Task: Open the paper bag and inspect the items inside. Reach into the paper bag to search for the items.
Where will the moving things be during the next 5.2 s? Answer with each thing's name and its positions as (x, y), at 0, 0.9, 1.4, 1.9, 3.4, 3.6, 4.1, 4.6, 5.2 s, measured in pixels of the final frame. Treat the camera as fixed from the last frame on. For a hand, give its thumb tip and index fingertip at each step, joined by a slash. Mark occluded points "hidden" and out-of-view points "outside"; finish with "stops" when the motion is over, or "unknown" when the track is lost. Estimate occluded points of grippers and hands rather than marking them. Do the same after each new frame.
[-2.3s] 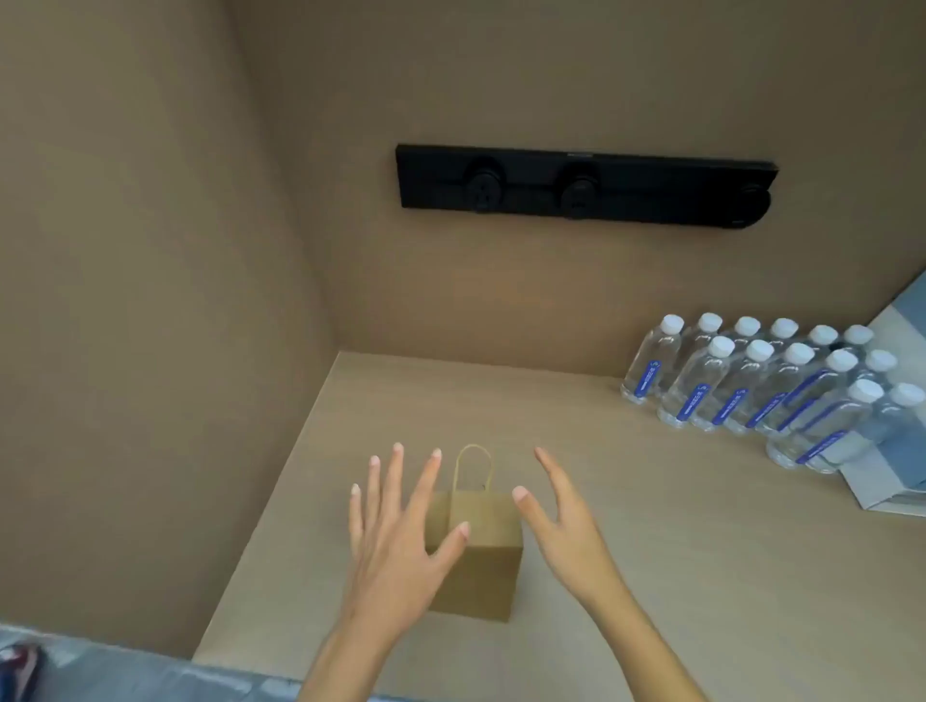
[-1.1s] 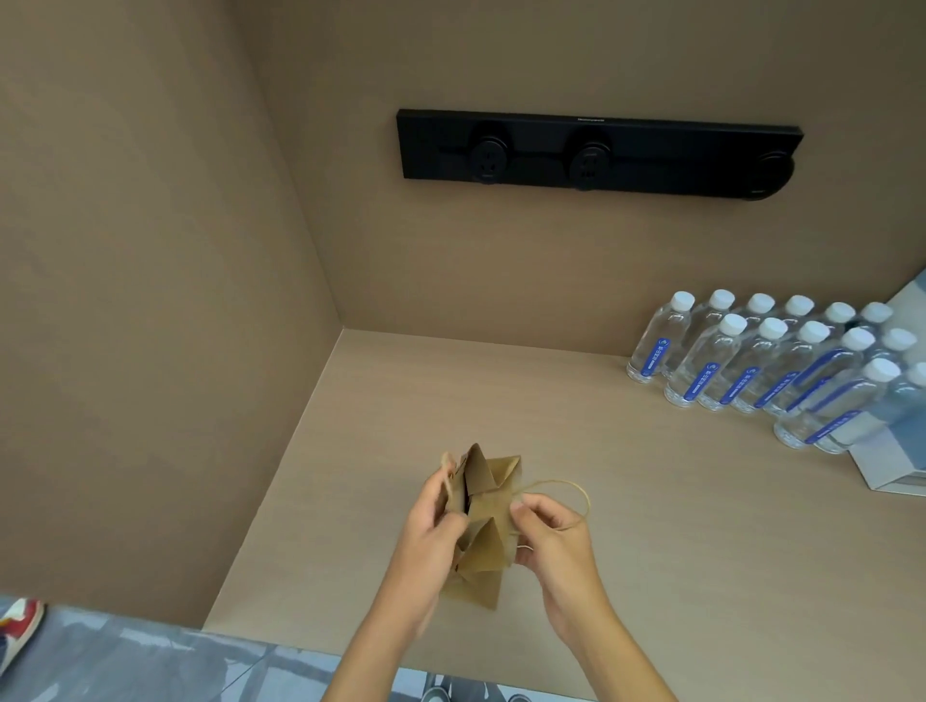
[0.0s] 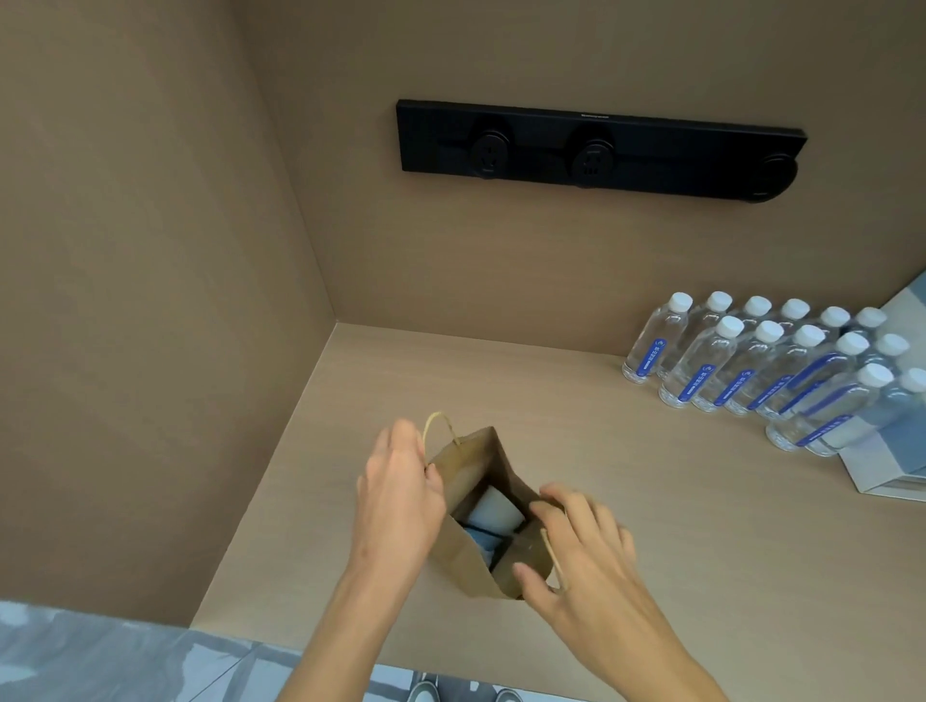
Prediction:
brown paper bag with handles: (488, 518) (496, 550) (537, 553) (557, 551) (517, 519) (517, 517) (510, 517) (509, 517) (505, 532)
white and blue paper cup: (489, 522) (489, 522) (489, 522) hidden (490, 547) (486, 545) (477, 536) (473, 525) (492, 537)
left hand: (422, 464)/(419, 462) (422, 544)/(452, 484) (462, 567)/(484, 486) (482, 567)/(502, 484) (458, 538)/(478, 465) (460, 535)/(477, 464) (457, 537)/(478, 461) (451, 531)/(479, 460) (478, 492)/(482, 447)
right hand: (514, 564)/(517, 506) (589, 578)/(563, 519) (530, 551)/(532, 552) (525, 537)/(525, 536) (505, 523)/(492, 533) (531, 511)/(532, 522) (511, 553)/(506, 555) (498, 550)/(495, 545) (519, 458)/(507, 472)

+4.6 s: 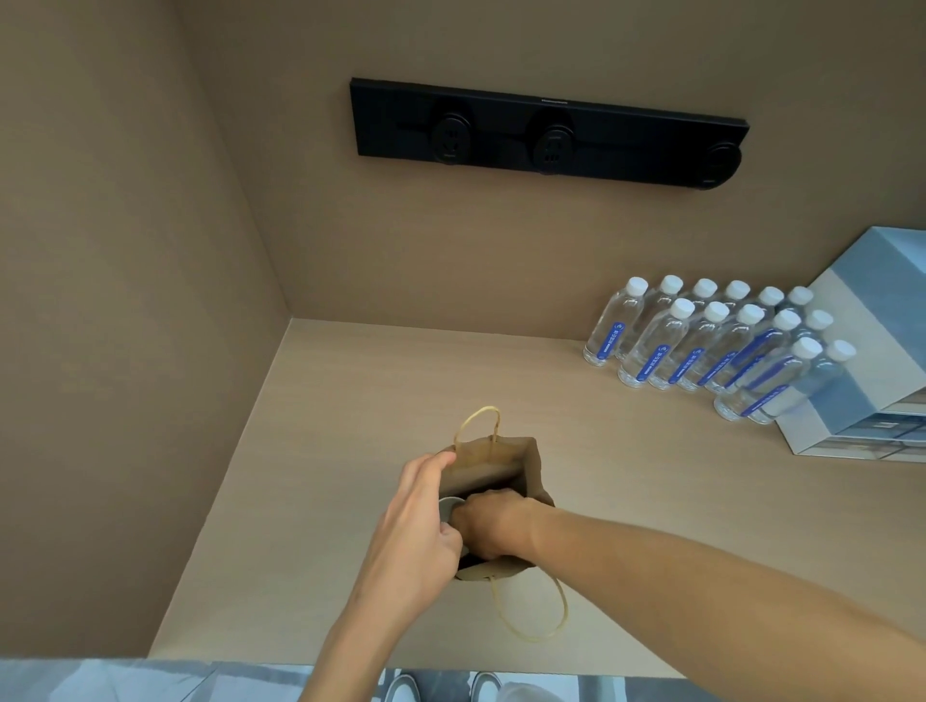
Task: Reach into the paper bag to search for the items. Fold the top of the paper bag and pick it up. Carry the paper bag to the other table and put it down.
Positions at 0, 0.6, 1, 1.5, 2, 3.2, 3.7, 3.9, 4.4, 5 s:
brown paper bag with handles: (492, 507) (492, 523) (490, 513) (477, 528) (478, 533) (649, 599) outside outside outside outside
white and blue paper cup: (451, 517) (474, 528) (474, 528) hidden hidden hidden hidden hidden hidden hidden
left hand: (433, 526)/(457, 452) (462, 485)/(462, 439) (466, 568)/(443, 462) (432, 515)/(457, 495) (458, 535)/(462, 501) (614, 562)/(611, 562) outside outside outside outside
right hand: (478, 540)/(474, 535) (500, 447)/(488, 463) (553, 546)/(542, 440) (537, 501)/(519, 499) (504, 536)/(503, 500) (701, 619)/(711, 637) outside outside outside outside

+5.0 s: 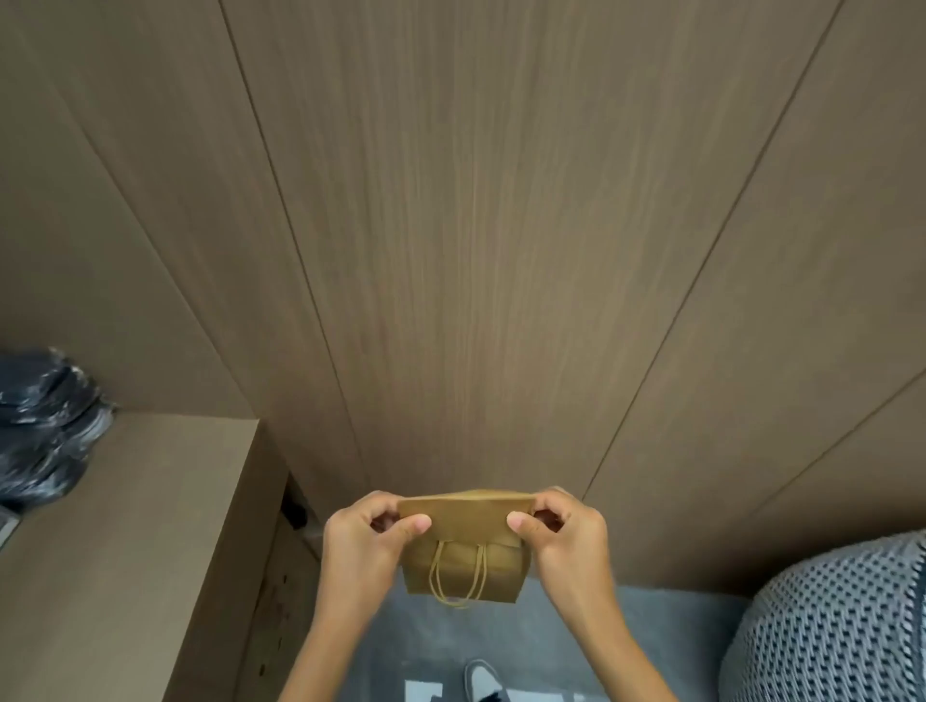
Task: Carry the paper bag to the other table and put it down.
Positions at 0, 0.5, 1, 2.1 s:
brown paper bag with handles: (466, 543) (371, 435) (111, 563) outside
left hand: (423, 517)/(420, 514) (336, 446)/(331, 443) (54, 601)/(45, 612) outside
right hand: (512, 515)/(529, 532) (401, 411)/(419, 408) (141, 514)/(154, 501) outside

